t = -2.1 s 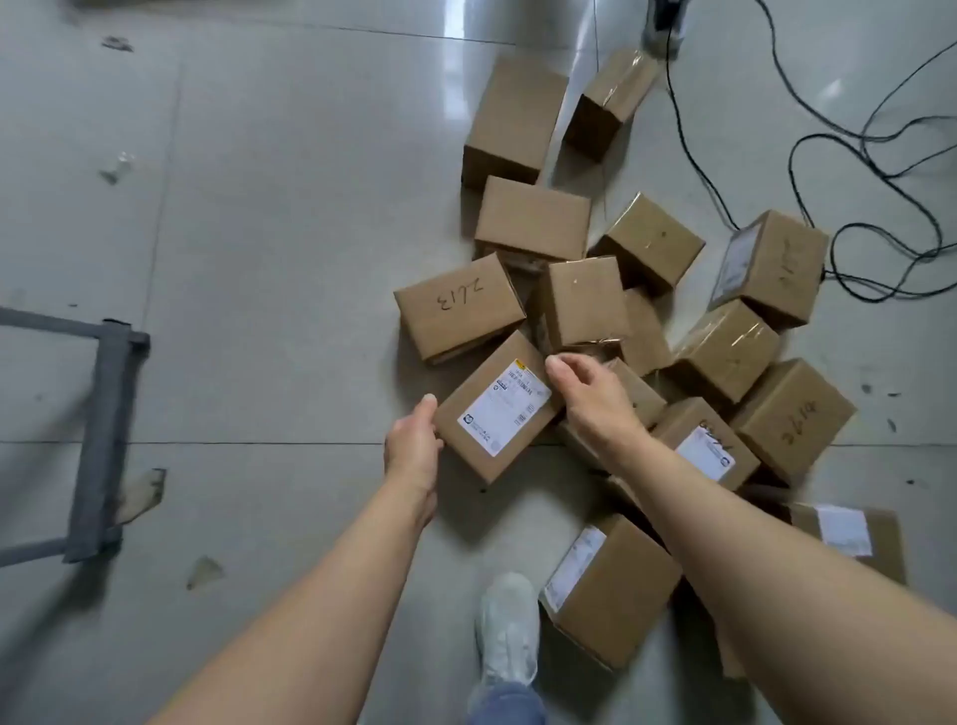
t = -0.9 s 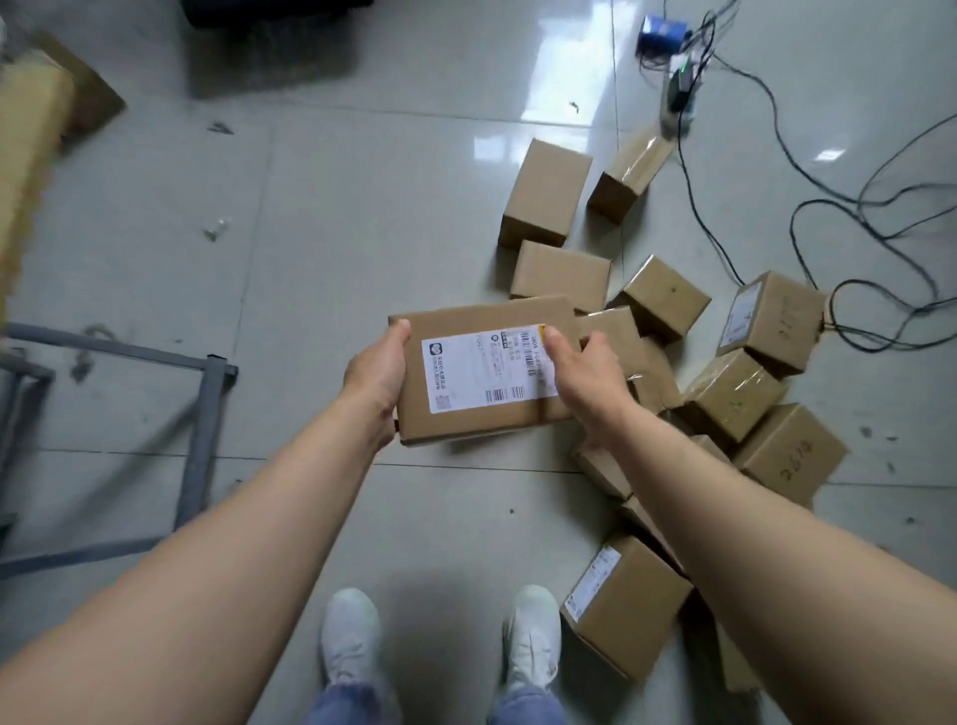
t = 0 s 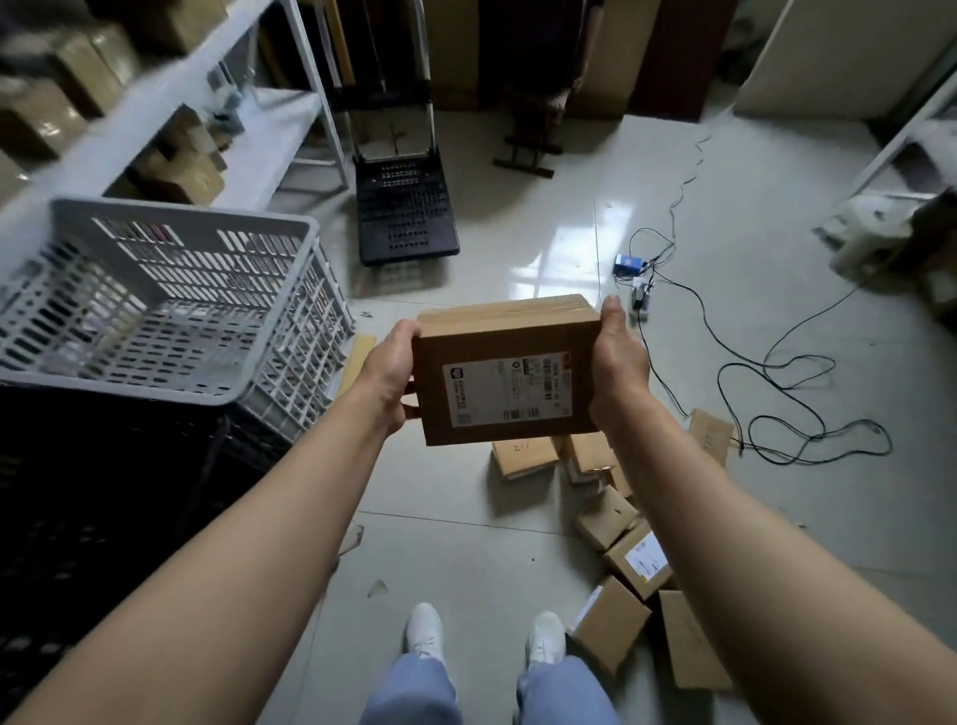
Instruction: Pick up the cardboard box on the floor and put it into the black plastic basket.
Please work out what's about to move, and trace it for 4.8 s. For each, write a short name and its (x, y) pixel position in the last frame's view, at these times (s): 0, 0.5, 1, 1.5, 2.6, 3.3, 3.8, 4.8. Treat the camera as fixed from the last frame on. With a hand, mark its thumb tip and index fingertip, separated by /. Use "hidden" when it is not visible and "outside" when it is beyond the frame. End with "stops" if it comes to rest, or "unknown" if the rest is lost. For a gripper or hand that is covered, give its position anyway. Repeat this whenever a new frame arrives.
cardboard box marked 2612: (505, 372) (487, 326) (475, 306) (415, 282) outside outside outside outside
left hand: (425, 328)/(432, 350) (391, 351)/(395, 315) (373, 264)/(400, 286) (316, 287)/(329, 292) outside outside outside outside
right hand: (610, 295)/(582, 333) (605, 263)/(574, 299) (568, 269)/(566, 294) (499, 246)/(493, 249) outside outside outside/(4, 529) outside

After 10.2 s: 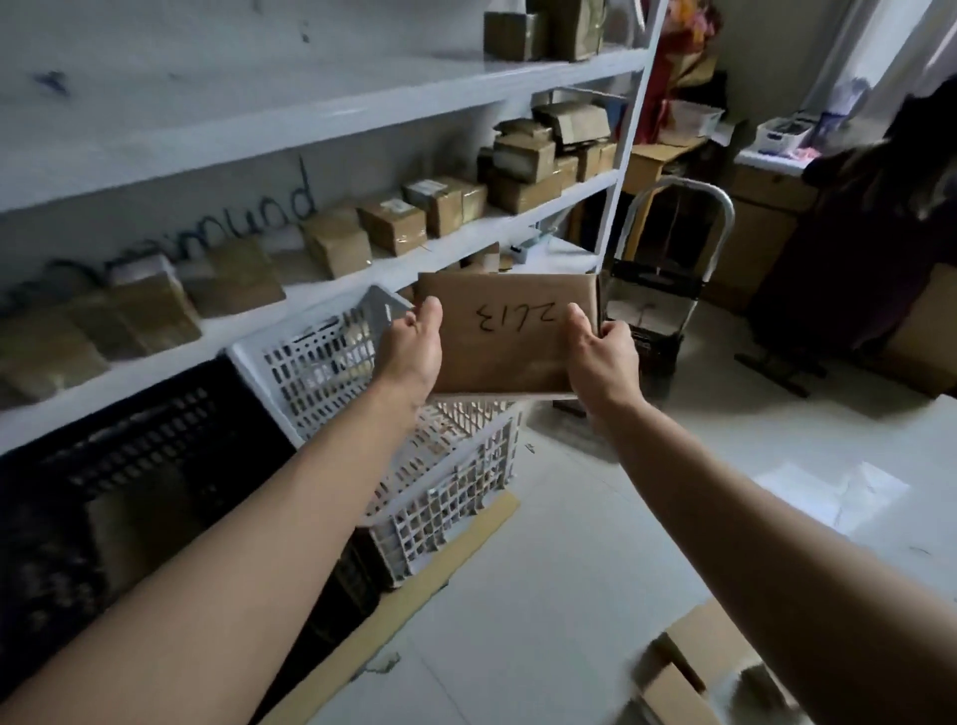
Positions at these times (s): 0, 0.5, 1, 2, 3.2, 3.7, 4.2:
cardboard box marked 2613: (505, 333) (237, 400) (136, 459) (228, 523) hidden (209, 483) (209, 483)
left hand: (429, 293)/(447, 322) (117, 410)/(143, 418) (27, 485)/(58, 498) (186, 560)/(197, 569) (205, 539)/(216, 540) (82, 437)/(89, 433) outside
right hand: (577, 299)/(581, 325) (294, 330)/(314, 351) (177, 390)/(200, 403) (225, 483)/(222, 466) unknown

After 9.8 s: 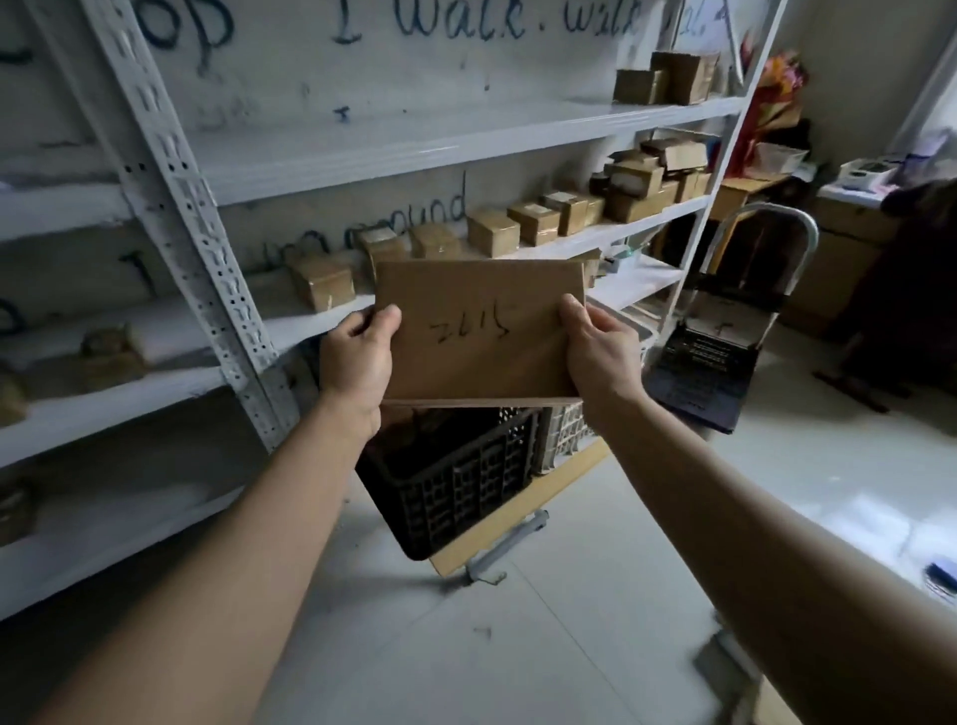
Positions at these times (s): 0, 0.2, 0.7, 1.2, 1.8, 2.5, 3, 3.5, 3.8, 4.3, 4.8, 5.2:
cardboard box marked 2615: (478, 332) (422, 314) (419, 342) (431, 409) (425, 443) (413, 439) (426, 441) stops
left hand: (396, 307)/(405, 317) (353, 306)/(361, 309) (364, 348)/(371, 356) (384, 414)/(383, 421) (381, 435)/(379, 430) (385, 430)/(382, 442) (413, 288)/(419, 288) (578, 225)/(593, 235) (779, 341)/(800, 353) outside outside outside
right hand: (562, 293)/(548, 306) (495, 280)/(488, 285) (455, 316)/(452, 331) (451, 389)/(466, 384) (445, 443)/(455, 455) (429, 429)/(432, 439) (441, 279)/(438, 296) (621, 242)/(608, 247) (891, 391)/(884, 401) outside outside outside

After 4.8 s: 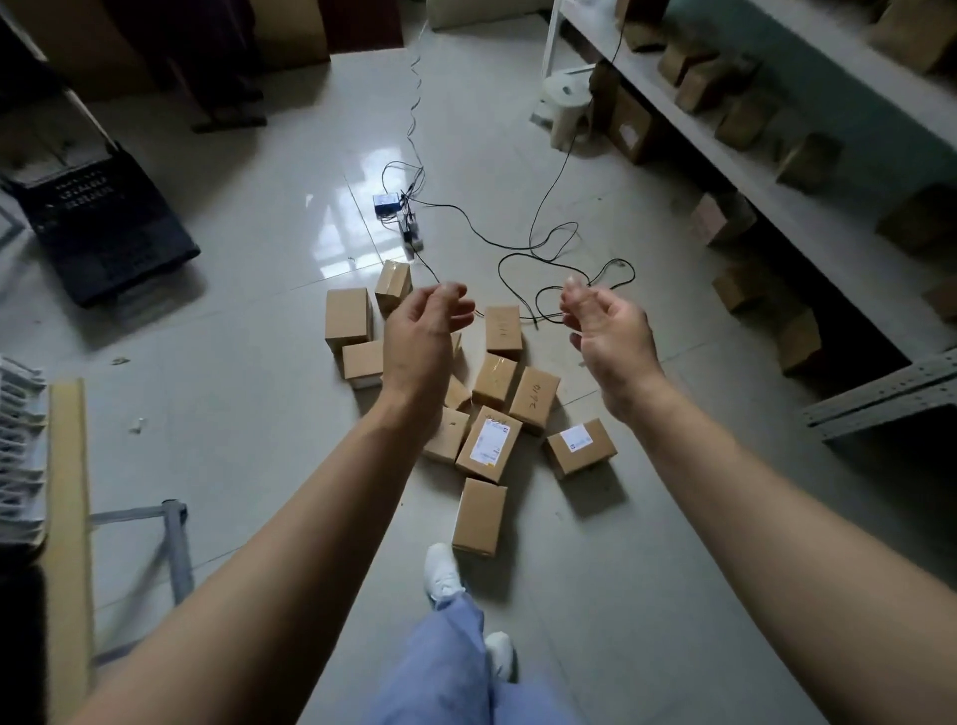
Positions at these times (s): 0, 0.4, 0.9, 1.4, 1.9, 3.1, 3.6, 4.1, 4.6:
cardboard box marked 2614: (534, 396) (534, 396) (534, 396) (534, 396) (532, 396) (388, 178) (124, 168) outside outside
left hand: (447, 283)/(469, 290) (490, 234)/(506, 243) (539, 276)/(549, 278) (528, 379)/(535, 381) (525, 404)/(527, 407) (318, 164)/(315, 194) outside outside unknown
right hand: (567, 275)/(555, 301) (585, 237)/(574, 254) (574, 244)/(571, 259) (548, 342)/(550, 343) (535, 376)/(539, 376) (424, 110)/(443, 129) (157, 19)/(174, 70) outside outside

